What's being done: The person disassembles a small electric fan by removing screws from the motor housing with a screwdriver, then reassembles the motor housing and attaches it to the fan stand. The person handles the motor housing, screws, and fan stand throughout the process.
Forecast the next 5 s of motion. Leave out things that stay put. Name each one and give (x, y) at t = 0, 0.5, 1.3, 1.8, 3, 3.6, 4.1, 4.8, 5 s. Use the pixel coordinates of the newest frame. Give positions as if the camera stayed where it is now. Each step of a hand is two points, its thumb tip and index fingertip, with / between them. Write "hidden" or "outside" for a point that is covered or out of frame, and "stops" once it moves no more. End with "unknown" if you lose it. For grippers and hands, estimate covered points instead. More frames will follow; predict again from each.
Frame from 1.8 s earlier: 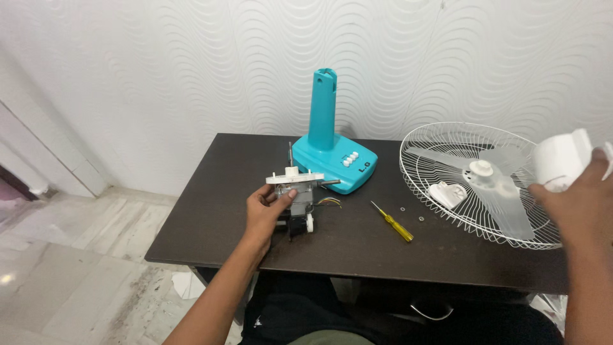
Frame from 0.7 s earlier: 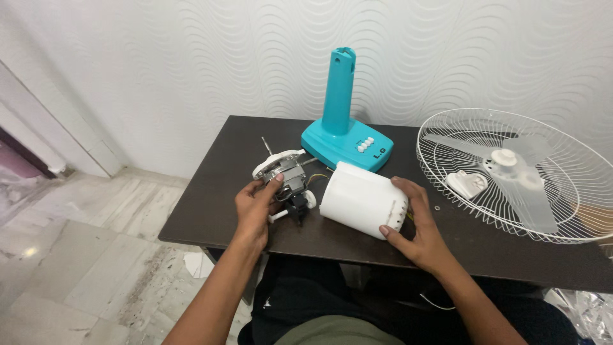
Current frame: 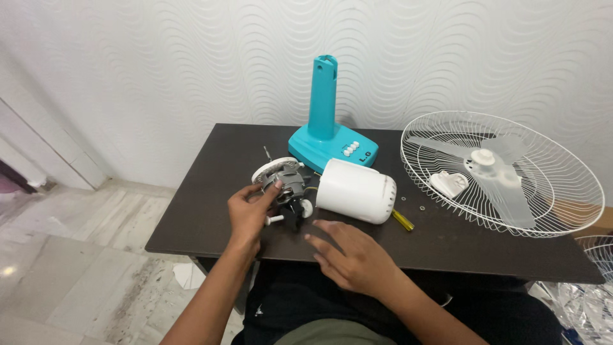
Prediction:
fan motor with white front plate and shaft: (286, 186) (287, 184) (287, 185) (285, 185) (277, 195) (269, 204) (269, 201) (272, 195) (266, 187)
left hand: (278, 185)/(266, 185) (272, 186)/(271, 185) (271, 188)/(269, 186) (268, 190)/(269, 189) (263, 221)/(252, 180) (261, 231)/(235, 176) (264, 230)/(233, 170) (264, 220)/(255, 184) (264, 206)/(259, 185)
right hand: (318, 260)/(310, 236) (303, 226)/(301, 203) (300, 221)/(302, 207) (291, 236)/(300, 200) (291, 223)/(297, 191) (296, 230)/(291, 195) (299, 228)/(295, 193) (293, 217)/(297, 179) (288, 206)/(299, 159)

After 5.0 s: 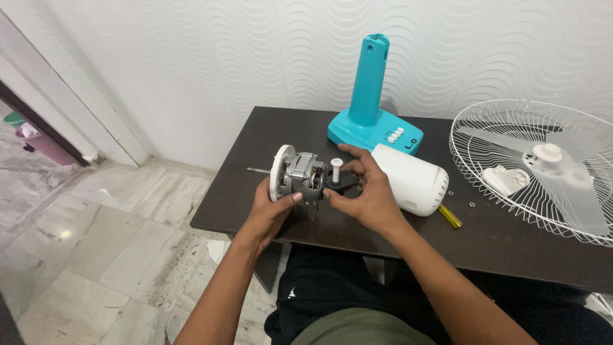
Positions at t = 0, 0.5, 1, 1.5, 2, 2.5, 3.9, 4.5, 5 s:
fan motor with white front plate and shaft: (304, 175) (309, 171) (309, 166) (303, 167) (304, 168) (305, 168) (308, 170) (308, 172) (293, 164)
white cylindrical motor housing: (410, 180) (410, 180) (410, 180) (396, 182) (392, 181) (393, 177) (391, 174) (367, 178) (341, 178)
left hand: (300, 195)/(295, 173) (295, 178)/(301, 163) (288, 161)/(308, 155) (286, 167)/(295, 158) (288, 168)/(296, 157) (289, 170)/(297, 159) (295, 173)/(301, 164) (306, 180)/(305, 161) (297, 177)/(302, 163)
right hand: (326, 196)/(340, 148) (332, 192)/(346, 153) (366, 149)/(362, 145) (397, 213)/(419, 164) (411, 178)/(410, 158) (395, 208)/(424, 159) (409, 207)/(423, 149) (388, 217)/(398, 152) (358, 225)/(372, 158)

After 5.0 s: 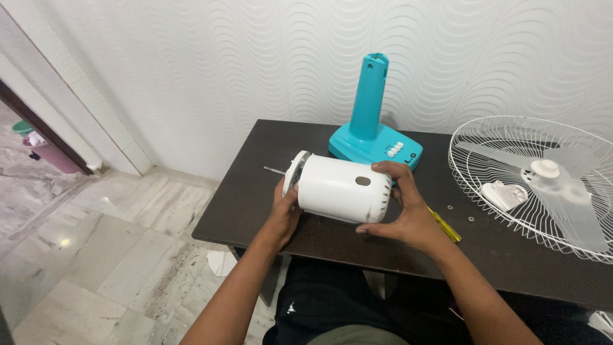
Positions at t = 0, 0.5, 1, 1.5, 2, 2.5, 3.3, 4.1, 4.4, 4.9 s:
fan motor with white front plate and shaft: (296, 173) (296, 173) (295, 180) (297, 179) (297, 179) (301, 180) (298, 181) (298, 183) (300, 179) (308, 178)
left hand: (300, 186)/(305, 172) (297, 188)/(312, 174) (301, 181)/(307, 185) (300, 182)/(314, 176) (297, 189)/(316, 165) (301, 186)/(322, 171) (302, 190)/(313, 171) (305, 191)/(310, 165) (300, 186)/(310, 165) (313, 188)/(313, 164)
right hand: (359, 235)/(374, 169) (357, 226)/(370, 162) (357, 216)/(373, 161) (350, 214)/(371, 165) (358, 226)/(379, 173) (365, 229)/(385, 173) (358, 225)/(367, 176) (327, 223)/(311, 179) (330, 218)/(312, 177) (332, 216)/(327, 171)

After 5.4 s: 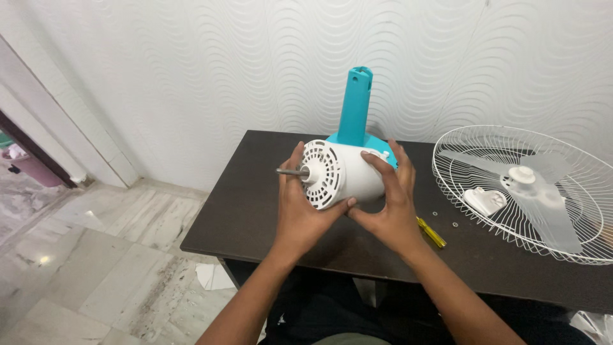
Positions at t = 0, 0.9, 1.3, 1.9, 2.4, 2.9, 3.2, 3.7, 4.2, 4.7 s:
fan motor with white front plate and shaft: (320, 174) (365, 176) (361, 176) (357, 172) (358, 171) (359, 171) (358, 170) (356, 171) (361, 170) (362, 173)
white cylindrical motor housing: (356, 173) (363, 203) (358, 201) (356, 198) stops
left hand: (354, 202)/(299, 145) (359, 205)/(343, 159) (348, 201)/(346, 166) (347, 195)/(342, 167) (353, 193)/(344, 165) (356, 192)/(346, 164) (356, 192)/(346, 165) (357, 195)/(344, 166) (357, 196)/(346, 163) (361, 201)/(337, 163)
right hand: (345, 207)/(367, 155) (389, 161)/(363, 166) (387, 160)/(381, 151) (360, 207)/(378, 182) (360, 206)/(380, 183) (373, 195)/(385, 181) (370, 199)/(384, 183) (368, 201)/(380, 182) (371, 196)/(390, 176) (375, 199)/(382, 184)

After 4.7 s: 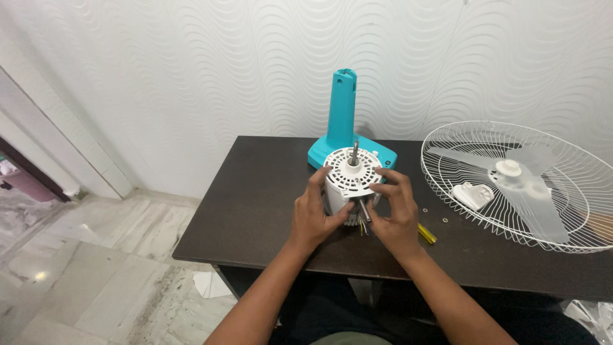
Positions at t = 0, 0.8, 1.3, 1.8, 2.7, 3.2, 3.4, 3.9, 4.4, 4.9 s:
fan motor with white front plate and shaft: (352, 173) (354, 197) (348, 192) (348, 188) (355, 202) (351, 198) (353, 198) (361, 207) (357, 207) (339, 189)
white cylindrical motor housing: (346, 199) (351, 204) (347, 200) (345, 205) (352, 207) (347, 206) (348, 206) (355, 211) (351, 212) (336, 203)
left hand: (353, 202)/(328, 165) (361, 230)/(332, 174) (359, 222)/(328, 171) (357, 219)/(330, 169) (361, 233)/(335, 176) (358, 230)/(331, 175) (360, 229)/(334, 176) (366, 237)/(338, 179) (365, 243)/(340, 179) (354, 220)/(320, 170)
right hand: (367, 199)/(373, 184) (386, 179)/(356, 174) (382, 187)/(359, 172) (379, 185)/(360, 174) (392, 199)/(372, 182) (383, 193)/(366, 179) (382, 193)/(365, 180) (392, 205)/(374, 168) (352, 242)/(357, 175) (399, 198)/(415, 146)

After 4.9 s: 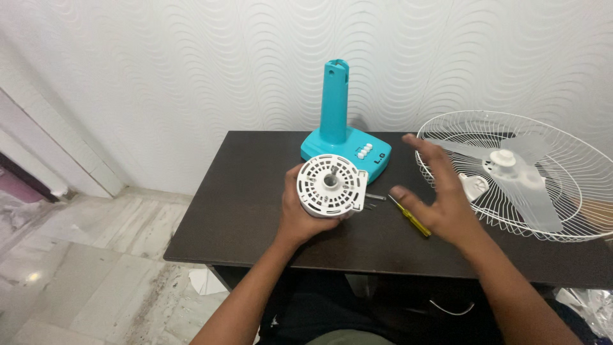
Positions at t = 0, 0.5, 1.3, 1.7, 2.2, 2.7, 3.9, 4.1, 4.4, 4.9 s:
fan motor with white front plate and shaft: (330, 185) (311, 168) (326, 171) (327, 184) (310, 198) (317, 210) (318, 210) (318, 210) (317, 212) (306, 183)
white cylindrical motor housing: (328, 198) (318, 196) (325, 199) (321, 196) (285, 191) (292, 194) (289, 194) (289, 194) (296, 197) (293, 202)
small white plastic neck bracket: (474, 186) (474, 186) (474, 186) (474, 186) (474, 186) (474, 186) (473, 169) (442, 167) (380, 186) (375, 186)
left hand: (346, 215)/(310, 166) (331, 197)/(298, 163) (343, 204)/(309, 161) (334, 213)/(304, 162) (305, 221)/(289, 177) (292, 222)/(303, 184) (329, 243)/(326, 184) (303, 252)/(321, 183) (293, 229)/(313, 182) (307, 217)/(287, 167)
right hand: (390, 192)/(405, 140) (428, 219)/(423, 209) (426, 218)/(422, 207) (426, 217)/(423, 207) (428, 219)/(424, 209) (428, 219)/(424, 209) (486, 171)/(495, 166) (461, 171)/(469, 157) (397, 194)/(391, 177) (386, 196)/(381, 181)

